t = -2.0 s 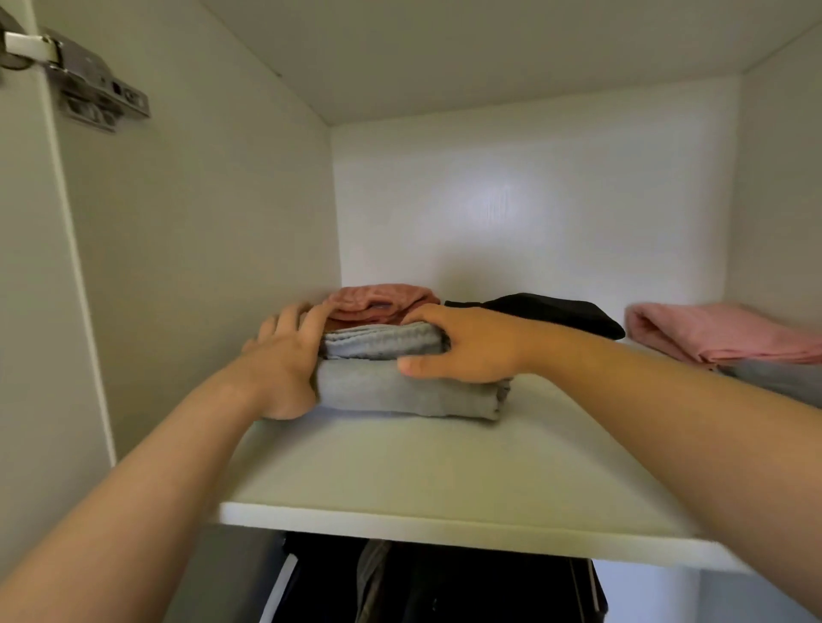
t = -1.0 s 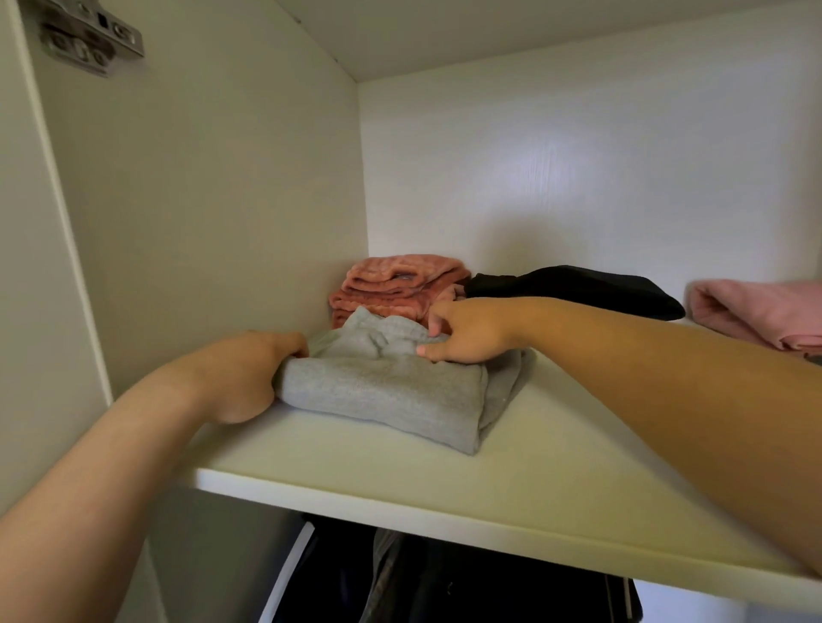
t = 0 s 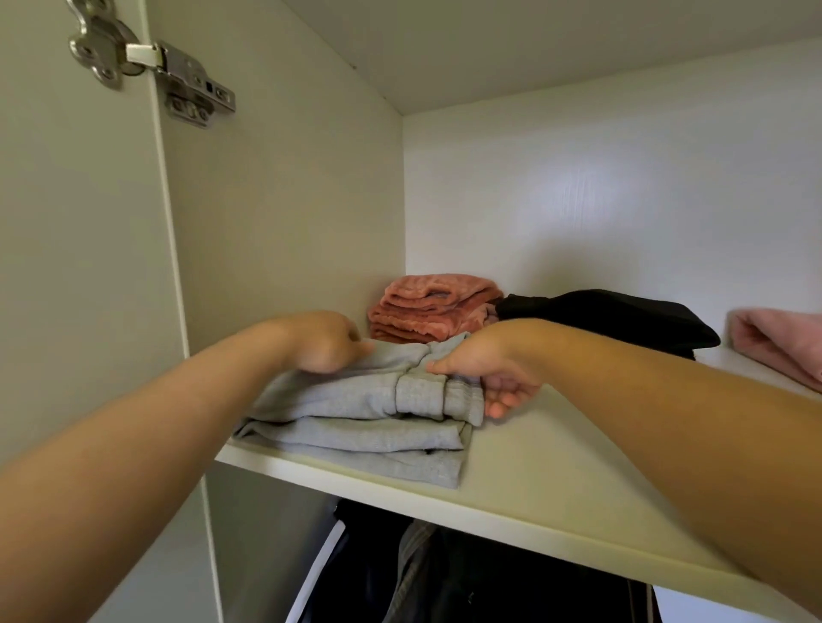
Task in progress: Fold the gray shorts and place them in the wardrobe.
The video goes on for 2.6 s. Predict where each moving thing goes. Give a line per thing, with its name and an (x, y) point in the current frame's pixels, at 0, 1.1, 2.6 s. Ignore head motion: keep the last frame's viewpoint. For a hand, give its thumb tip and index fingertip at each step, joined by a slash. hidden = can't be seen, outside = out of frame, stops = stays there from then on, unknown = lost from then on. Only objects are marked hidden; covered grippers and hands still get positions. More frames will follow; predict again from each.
light gray shorts: (372, 409) (405, 381) (405, 381)
folded pink garment: (778, 342) (778, 342) outside
left hand: (373, 343)/(359, 348) (698, 353)/(684, 360) outside
right hand: (425, 362)/(462, 403) (781, 336)/(790, 357) outside

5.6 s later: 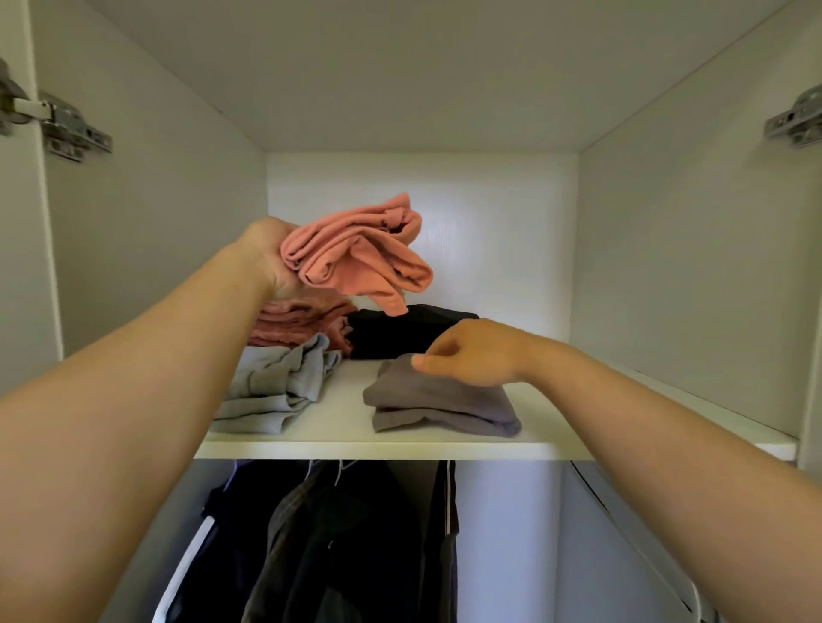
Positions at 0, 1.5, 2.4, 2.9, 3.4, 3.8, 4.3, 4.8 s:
folded pink garment: (360, 251) (430, 369) (400, 368) (406, 369) (399, 375) (403, 375) (439, 376) (472, 372)
folded dark gray garment: (439, 401) (418, 421) (418, 421) (418, 421) (418, 421) (418, 421) (463, 423) (499, 422)
folded black garment: (405, 330) (405, 330) (405, 330) (414, 319) (418, 319) (454, 327) (472, 322) (469, 319)
left hand: (309, 234)/(339, 247) (420, 370)/(412, 386) (371, 353)/(358, 332) (429, 340)/(424, 331) (435, 345)/(426, 328) (441, 346)/(430, 327) (475, 346)/(459, 330) (504, 350)/(485, 332)
right hand: (409, 357)/(432, 382) (471, 371)/(470, 375) (416, 359)/(411, 367) (465, 326)/(469, 320) (430, 351)/(434, 332) (473, 350)/(491, 326) (486, 347)/(496, 324) (520, 332)/(522, 332)

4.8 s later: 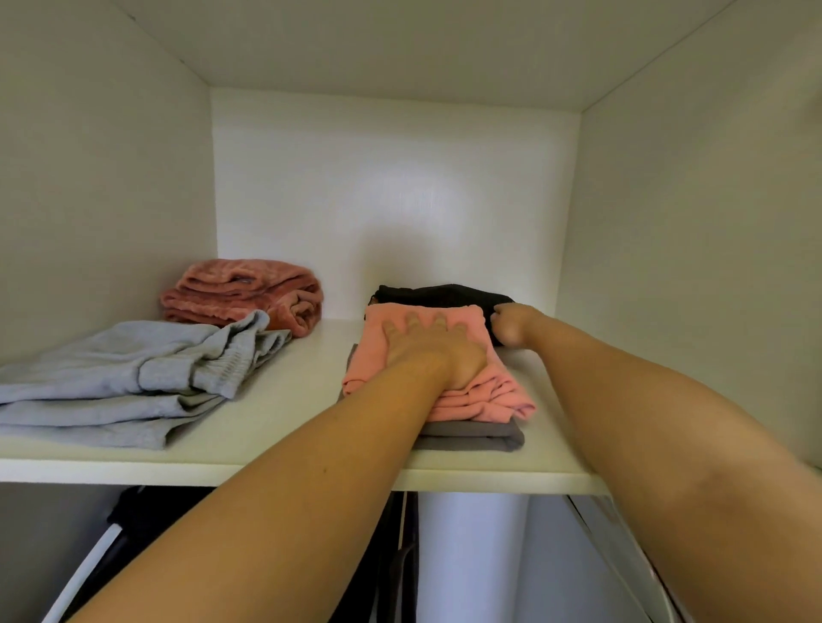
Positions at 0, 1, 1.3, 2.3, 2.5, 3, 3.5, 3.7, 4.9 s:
folded pink garment: (439, 364) (472, 360) (458, 365) (487, 368) stops
folded dark gray garment: (462, 435) (484, 438) stops
folded black garment: (443, 299) (388, 322) stops
purple top on hanger: (401, 559) (401, 559) (401, 559) (401, 559) outside outside outside outside outside
dark green jacket on hanger: (313, 573) (313, 573) (313, 573) (313, 573) (313, 573) (313, 573) outside outside outside
left hand: (477, 341)/(458, 318) (430, 374)/(436, 369) (422, 340)/(418, 354) outside outside (318, 601)/(325, 586) (265, 597)/(227, 555) (258, 599)/(233, 592) (456, 613)/(440, 590)
right hand: (499, 319)/(502, 318) (491, 363)/(486, 367) (491, 358)/(484, 356) (387, 610)/(404, 596) (383, 589)/(411, 583) (447, 617)/(453, 601) (584, 619)/(582, 606) (593, 615)/(593, 606) outside/(592, 617)

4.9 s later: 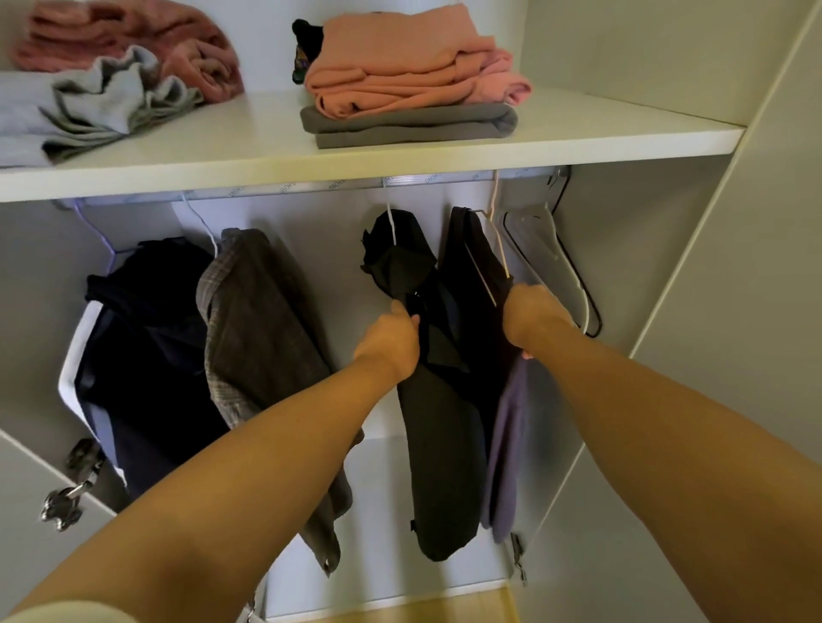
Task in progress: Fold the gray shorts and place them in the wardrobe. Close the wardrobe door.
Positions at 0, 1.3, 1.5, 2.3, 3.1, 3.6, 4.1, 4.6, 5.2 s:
purple top on hanger: (495, 366) (459, 311) stops
dark green jacket on hanger: (434, 392) (379, 394) (392, 392) (360, 435) stops
gray plaid shirt on hanger: (263, 366) (293, 413) (294, 407) (127, 411) stops
white wardrobe door, left-hinged: (26, 527) (26, 527) (26, 527) (26, 527) (26, 527) outside outside outside outside
left hand: (410, 325)/(399, 316) (270, 358)/(251, 300) (259, 376)/(255, 298) (160, 312)/(169, 302) unknown
right hand: (520, 320)/(521, 316) (408, 335)/(404, 274) (412, 336)/(403, 273) (273, 245)/(270, 265) unknown

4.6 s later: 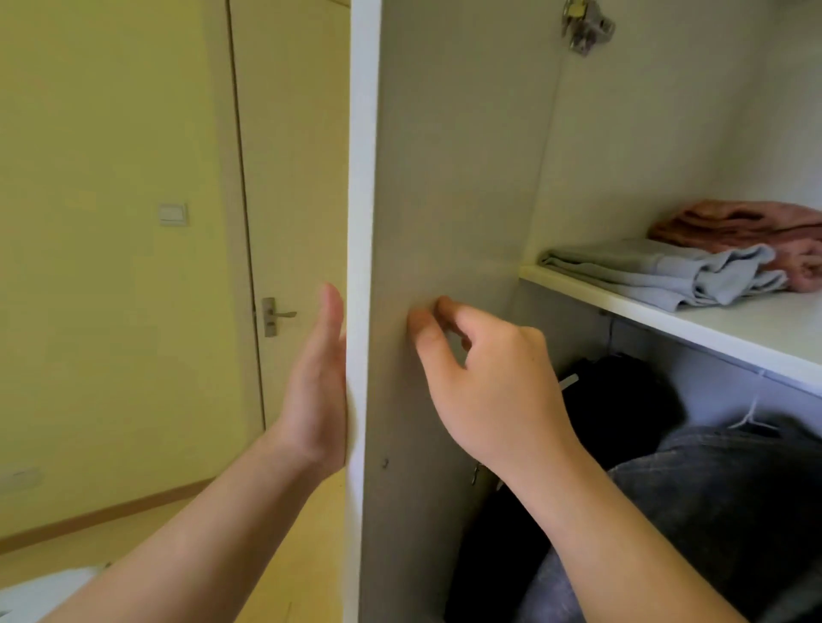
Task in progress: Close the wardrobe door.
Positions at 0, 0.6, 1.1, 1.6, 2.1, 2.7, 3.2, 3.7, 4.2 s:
white wardrobe door, left-hinged: (430, 283) (603, 306) (638, 324) (633, 332) (640, 318) outside stops
left hand: (332, 288)/(428, 303) (686, 380)/(622, 292) (805, 420)/(713, 298) outside/(741, 304) (804, 451)/(782, 359) unknown
right hand: (429, 307)/(435, 331) (704, 387)/(668, 387) outside/(808, 467) outside outside unknown

